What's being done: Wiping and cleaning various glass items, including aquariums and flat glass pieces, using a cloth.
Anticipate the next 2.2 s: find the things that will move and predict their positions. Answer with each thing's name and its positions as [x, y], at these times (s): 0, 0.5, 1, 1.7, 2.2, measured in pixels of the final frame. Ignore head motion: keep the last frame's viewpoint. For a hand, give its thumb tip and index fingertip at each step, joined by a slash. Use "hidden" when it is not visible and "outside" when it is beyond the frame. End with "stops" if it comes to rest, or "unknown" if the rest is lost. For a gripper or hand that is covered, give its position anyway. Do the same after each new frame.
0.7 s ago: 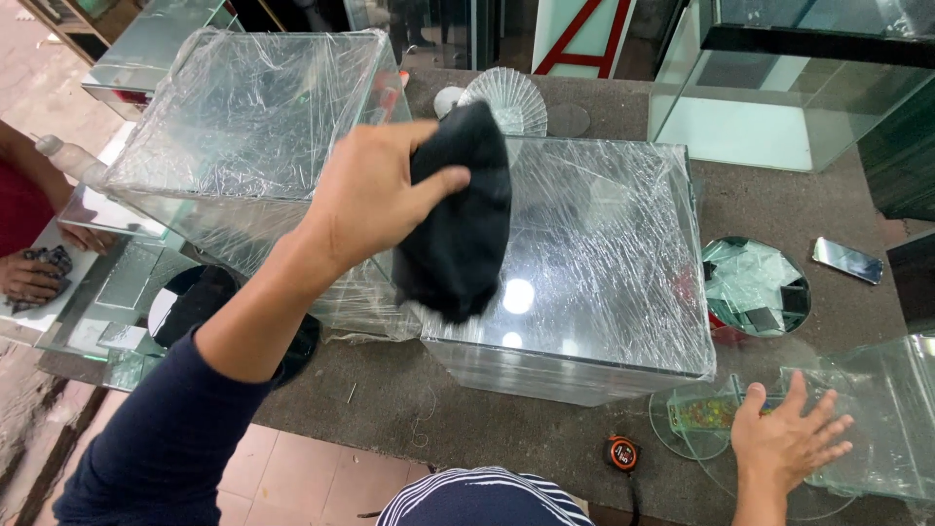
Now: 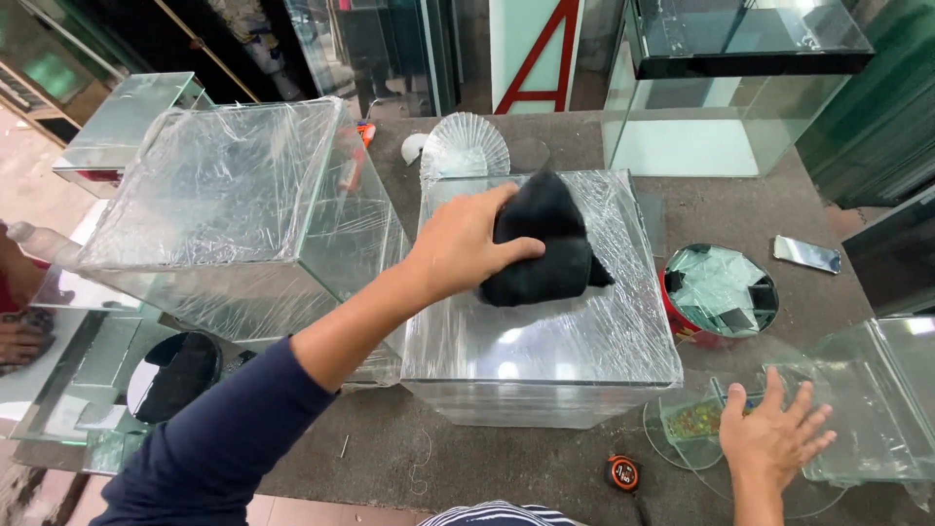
black cloth: [544, 245] [545, 288] [592, 250] [612, 229] [623, 347]
left hand: [539, 245]/[521, 219] [600, 336]/[571, 256] [643, 304]/[640, 230] [681, 280]/[673, 259] [625, 416]/[669, 403]

